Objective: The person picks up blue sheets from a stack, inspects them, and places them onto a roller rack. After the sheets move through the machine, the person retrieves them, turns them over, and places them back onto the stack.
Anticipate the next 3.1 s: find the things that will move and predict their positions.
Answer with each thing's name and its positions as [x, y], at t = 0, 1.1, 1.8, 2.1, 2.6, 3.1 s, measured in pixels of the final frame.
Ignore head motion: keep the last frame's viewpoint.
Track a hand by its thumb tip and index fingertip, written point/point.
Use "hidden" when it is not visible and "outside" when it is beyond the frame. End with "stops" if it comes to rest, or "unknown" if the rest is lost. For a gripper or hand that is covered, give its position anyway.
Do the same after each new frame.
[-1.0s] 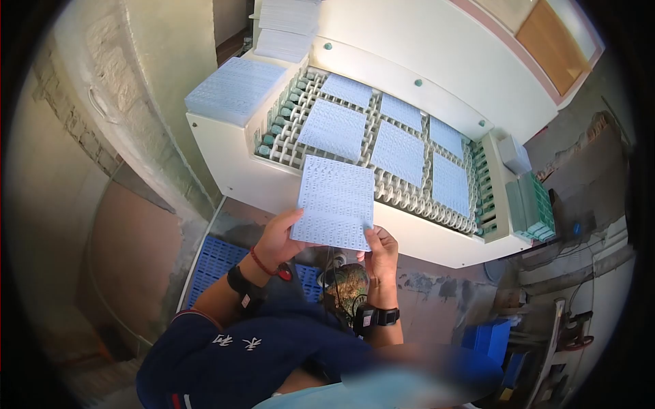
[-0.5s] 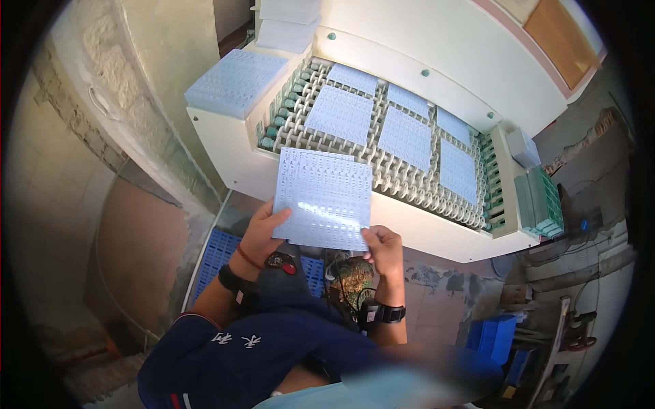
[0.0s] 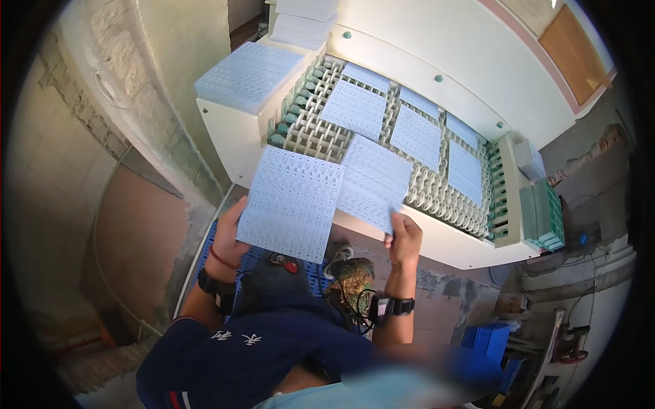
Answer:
stack of light blue sheets: [292, 202] [292, 194] [280, 197] [291, 198] [332, 182] [347, 189]
light blue patterned sheet: [372, 182] [346, 147] [344, 135] [348, 131] [358, 121] [358, 121]
light blue patterned sheet: [292, 202] [409, 182] [414, 165] stops
light blue patterned sheet: hidden [292, 194] [280, 197] [291, 198] [332, 183] [407, 172]
left hand: [241, 197]/[264, 195] [258, 201]/[270, 189] [236, 198]/[257, 192] [249, 199]/[268, 194] [304, 193]/[313, 181] [315, 186]/[329, 184]
right hand: [395, 212]/[389, 219] [433, 213]/[429, 218] [357, 176]/[354, 159] [365, 171]/[354, 157] [362, 221]/[360, 221] [437, 206]/[431, 206]

